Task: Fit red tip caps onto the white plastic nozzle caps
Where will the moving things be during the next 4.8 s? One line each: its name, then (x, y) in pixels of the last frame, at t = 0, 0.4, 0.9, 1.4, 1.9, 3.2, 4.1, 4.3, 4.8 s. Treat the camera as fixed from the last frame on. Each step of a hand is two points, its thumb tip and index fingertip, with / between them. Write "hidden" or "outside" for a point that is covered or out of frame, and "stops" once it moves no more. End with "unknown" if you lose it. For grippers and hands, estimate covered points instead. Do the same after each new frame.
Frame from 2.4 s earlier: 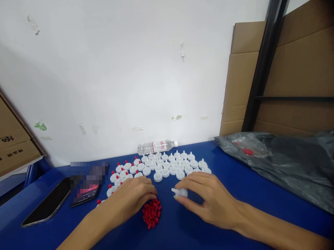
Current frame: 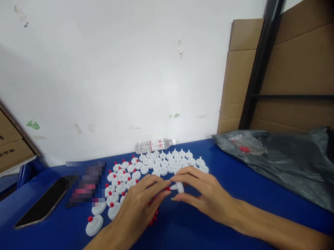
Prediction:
white plastic nozzle cap: (178, 187) (177, 193) (160, 173) (145, 185) (138, 183) stops
white plastic nozzle cap: (144, 169) (144, 169) (144, 169) (144, 169) (145, 170) (177, 200) (178, 193) (178, 193) (175, 191)
small red tip cap: (168, 188) (170, 192) (153, 172) hidden hidden hidden hidden hidden hidden
left hand: (166, 190)/(173, 184) (167, 193)/(168, 205) (154, 174)/(158, 174) (144, 180)/(143, 185) (141, 174)/(147, 172) (169, 190)/(173, 192) (154, 194)/(156, 198) (155, 197)/(157, 202) (155, 183)/(163, 182)
right hand: (176, 199)/(171, 182) (177, 205)/(172, 184) (180, 187)/(173, 165) (183, 182)/(173, 172) (183, 185)/(173, 178) (174, 209)/(172, 196) (176, 201)/(171, 190) (177, 201)/(172, 190) (176, 201)/(170, 184)

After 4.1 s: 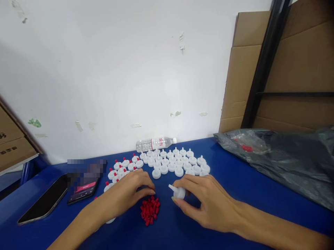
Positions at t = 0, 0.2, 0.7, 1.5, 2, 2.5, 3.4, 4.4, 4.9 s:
white plastic nozzle cap: (178, 192) (179, 192) (176, 190) (178, 196) (179, 202) (132, 166) (145, 175) stops
white plastic nozzle cap: hidden hidden hidden hidden hidden hidden (139, 163) (180, 185) (179, 188)
small red tip cap: hidden hidden hidden (167, 191) (168, 199) (157, 186) (144, 170) stops
left hand: (155, 192)/(157, 197) (155, 195)/(157, 201) (156, 182)/(163, 180) (166, 192)/(167, 202) (169, 198)/(166, 214) (140, 164)/(141, 166) (144, 149)/(142, 146) (167, 190)/(160, 200) outside
right hand: (177, 200)/(172, 189) (177, 200)/(172, 189) (177, 200)/(171, 183) (175, 206)/(176, 188) (176, 211)/(175, 193) (173, 207)/(167, 180) (178, 197)/(172, 197) (176, 194)/(173, 184) (175, 196)/(170, 185)

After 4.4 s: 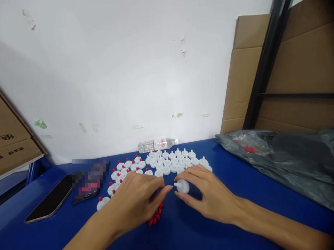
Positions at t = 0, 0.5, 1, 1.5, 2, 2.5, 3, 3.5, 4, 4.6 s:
white plastic nozzle cap: (182, 186) (181, 190) (178, 190) (179, 190) (180, 195) (164, 172) (144, 172) (146, 171) stops
white plastic nozzle cap: hidden hidden hidden hidden hidden hidden hidden hidden (149, 156) (177, 177)
small red tip cap: hidden hidden (161, 189) (166, 190) (170, 191) (155, 171) (151, 168) (148, 166) (146, 164) hidden
left hand: (170, 191)/(163, 200) outside (161, 193)/(161, 195) (170, 191)/(177, 190) (171, 189)/(171, 200) (159, 171)/(161, 173) (148, 172)/(150, 175) (147, 160)/(150, 158) (153, 152)/(152, 147) (173, 169)/(172, 173)
right hand: (179, 195)/(176, 185) (178, 197)/(172, 186) (176, 197)/(167, 182) (175, 198)/(169, 181) (176, 207)/(170, 185) (178, 187)/(170, 170) (183, 182)/(175, 184) (182, 184)/(175, 185) (185, 181)/(177, 182) (180, 185)/(175, 169)

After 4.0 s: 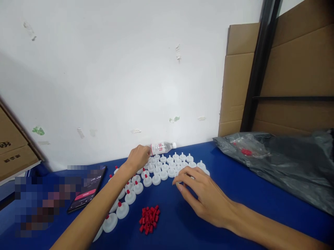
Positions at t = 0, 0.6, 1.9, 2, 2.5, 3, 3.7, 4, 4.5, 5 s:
white plastic nozzle cap: (147, 160) (174, 183) (173, 188) (173, 188) (174, 191) (176, 190) (168, 183) (141, 155) (142, 161) (142, 162)
small red tip cap: hidden hidden hidden hidden (165, 180) (163, 180) (160, 179) (138, 151) (139, 153) (140, 155)
left hand: (151, 157)/(150, 151) (169, 174)/(168, 179) (157, 196)/(157, 200) (157, 189)/(156, 194) (165, 179)/(167, 183) (170, 184)/(170, 196) (160, 173)/(158, 185) (138, 153)/(138, 155) (143, 160)/(142, 155) (145, 156)/(143, 159)
right hand: (181, 187)/(174, 188) (176, 191)/(171, 175) (174, 197)/(172, 185) (174, 197)/(172, 185) (175, 200)/(175, 187) (178, 200)/(177, 191) (175, 199)/(171, 182) (177, 199)/(168, 192) (178, 199)/(167, 197) (179, 197)/(169, 196)

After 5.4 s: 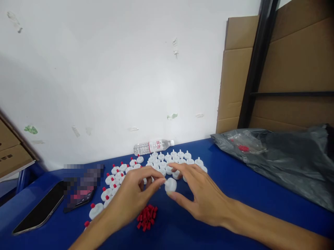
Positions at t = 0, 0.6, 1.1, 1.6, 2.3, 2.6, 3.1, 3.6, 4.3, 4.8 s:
white plastic nozzle cap: (171, 185) (175, 184) (175, 186) (175, 186) (175, 186) (175, 187) (176, 187) (142, 157) hidden hidden
white plastic nozzle cap: hidden hidden hidden (149, 167) (149, 167) (149, 167) (149, 167) (149, 167) (150, 165) (158, 169)
small red tip cap: hidden hidden hidden (165, 187) (166, 186) (167, 186) (168, 186) (138, 153) hidden hidden
left hand: (163, 176)/(165, 182) (155, 201)/(155, 204) (156, 201)/(158, 205) (163, 189)/(166, 190) (162, 188)/(172, 186) (165, 187)/(168, 189) (166, 184)/(168, 195) (142, 154)/(141, 156) (149, 159)/(146, 162) (153, 162)/(153, 168)
right hand: (172, 193)/(168, 167) (173, 191)/(169, 179) (173, 192)/(169, 182) (174, 193)/(169, 180) (174, 193)/(170, 183) (174, 197)/(172, 184) (174, 198)/(171, 181) (177, 190)/(168, 185) (177, 194)/(169, 194) (174, 189)/(169, 168)

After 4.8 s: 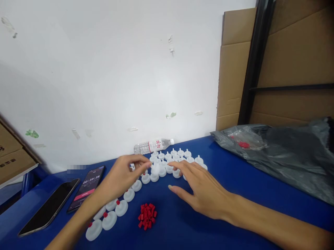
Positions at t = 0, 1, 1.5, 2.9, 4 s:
white plastic nozzle cap: (156, 169) (169, 187) (170, 188) (167, 178) hidden
small red tip cap: hidden hidden (147, 189) (161, 178) hidden
left hand: (152, 162)/(152, 168) (143, 206)/(142, 204) (150, 188)/(149, 194) (159, 179)/(162, 182) (153, 153)/(150, 155)
right hand: (173, 189)/(168, 167) (174, 196)/(168, 183) (173, 197)/(168, 184) (173, 191)/(166, 167) (180, 185)/(170, 183)

